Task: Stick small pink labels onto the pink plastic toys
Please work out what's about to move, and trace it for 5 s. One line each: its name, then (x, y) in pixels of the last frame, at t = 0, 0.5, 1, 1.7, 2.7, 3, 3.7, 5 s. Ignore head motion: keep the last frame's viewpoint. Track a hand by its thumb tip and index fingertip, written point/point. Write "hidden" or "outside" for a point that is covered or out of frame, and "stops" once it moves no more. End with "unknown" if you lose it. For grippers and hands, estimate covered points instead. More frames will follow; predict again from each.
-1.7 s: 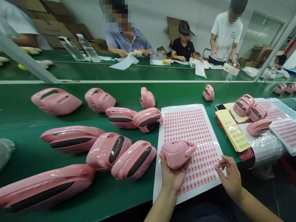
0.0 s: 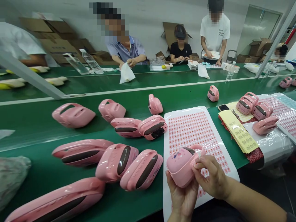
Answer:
pink plastic toy with handle: (184, 166) (182, 164) (179, 165) (180, 166) (183, 167) (184, 168) (177, 167) hidden
left hand: (170, 171)/(186, 157) (168, 170)/(185, 156) (164, 171)/(181, 157) (166, 169)/(181, 151) (168, 168)/(186, 152) (170, 168)/(186, 154) (163, 175)/(166, 157) unknown
right hand: (197, 167)/(202, 160) (196, 164)/(201, 152) (194, 165)/(200, 151) (199, 169)/(202, 152) (190, 166)/(196, 139) (194, 157)/(197, 140) (228, 183)/(222, 171) (222, 172)/(222, 153)

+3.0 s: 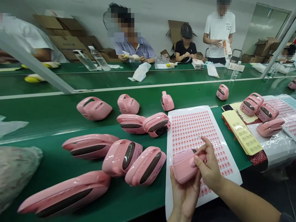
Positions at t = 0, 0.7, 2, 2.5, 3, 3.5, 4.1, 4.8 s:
pink plastic toy with handle: (187, 166) (180, 164) hidden (198, 183) (198, 182) (198, 184) (200, 188) (192, 181)
left hand: (173, 165)/(190, 153) (166, 172)/(169, 154) unknown
right hand: (197, 156)/(201, 139) (231, 184)/(225, 171) (225, 173)/(225, 153) (202, 181)/(196, 151) (204, 177)/(195, 153) (205, 176)/(191, 153) (198, 156)/(192, 144) (205, 175)/(199, 164)

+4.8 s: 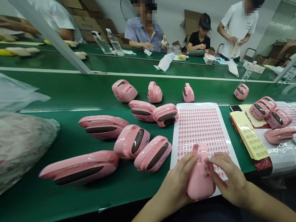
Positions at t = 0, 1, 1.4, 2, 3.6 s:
pink plastic toy with handle: (200, 176) (199, 176) (198, 175) (199, 176) (215, 96)
left hand: (202, 189)/(198, 157) (196, 187)/(199, 157) (193, 188)/(194, 154) (192, 191)/(193, 157) (192, 149)/(198, 140)
right hand: (213, 172)/(212, 161) (208, 168)/(205, 151) (203, 167)/(202, 147) (204, 168)/(197, 145) (222, 97)/(226, 90)

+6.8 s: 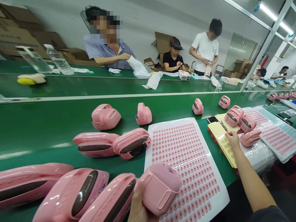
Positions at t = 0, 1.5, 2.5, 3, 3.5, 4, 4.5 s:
pink plastic toy with handle: (160, 188) (169, 178) (170, 179) (170, 182) (167, 181) (172, 183) (173, 184)
left hand: (143, 175)/(148, 168) (158, 167)/(154, 164) (155, 172)/(157, 164) (161, 181)/(161, 168) (152, 183)/(163, 169) (153, 193)/(172, 172) (153, 193)/(173, 170)
right hand: (225, 131)/(225, 132) (169, 172)/(176, 172) (189, 167)/(186, 163) (214, 208)/(206, 196) (210, 195)/(211, 179) (189, 182)/(198, 166) (188, 180)/(196, 164)

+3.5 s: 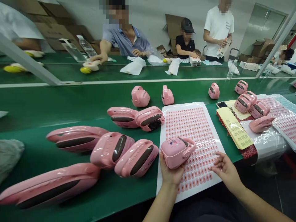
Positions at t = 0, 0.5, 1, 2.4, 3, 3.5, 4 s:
pink plastic toy with handle: (177, 152) (180, 153) (180, 153) (173, 158) (188, 174) stops
left hand: (164, 149)/(172, 141) (164, 156)/(179, 143) (164, 155)/(180, 141) (156, 163)/(168, 150) (187, 188)/(187, 157) stops
right hand: (212, 165)/(214, 154) (193, 150)/(202, 140) (192, 149)/(200, 138) (212, 177)/(208, 168) (193, 169)/(192, 146) (192, 167)/(192, 147) (196, 166)/(188, 157)

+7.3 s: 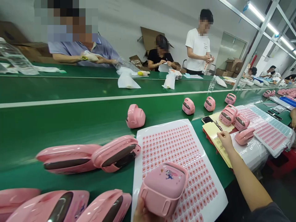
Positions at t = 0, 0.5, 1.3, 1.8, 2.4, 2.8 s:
pink plastic toy with handle: (164, 188) (166, 194) (164, 201) (163, 202) (171, 195) (174, 201)
left hand: (142, 190)/(152, 176) (142, 193)/(151, 178) (146, 195)/(153, 177) (147, 196)/(151, 178) (153, 192)/(155, 175) (156, 192)/(159, 173)
right hand: (217, 132)/(218, 137) (217, 136)/(216, 138) (216, 133)/(217, 134) (216, 134)/(217, 136) (215, 133)/(216, 133) (215, 133)/(215, 132)

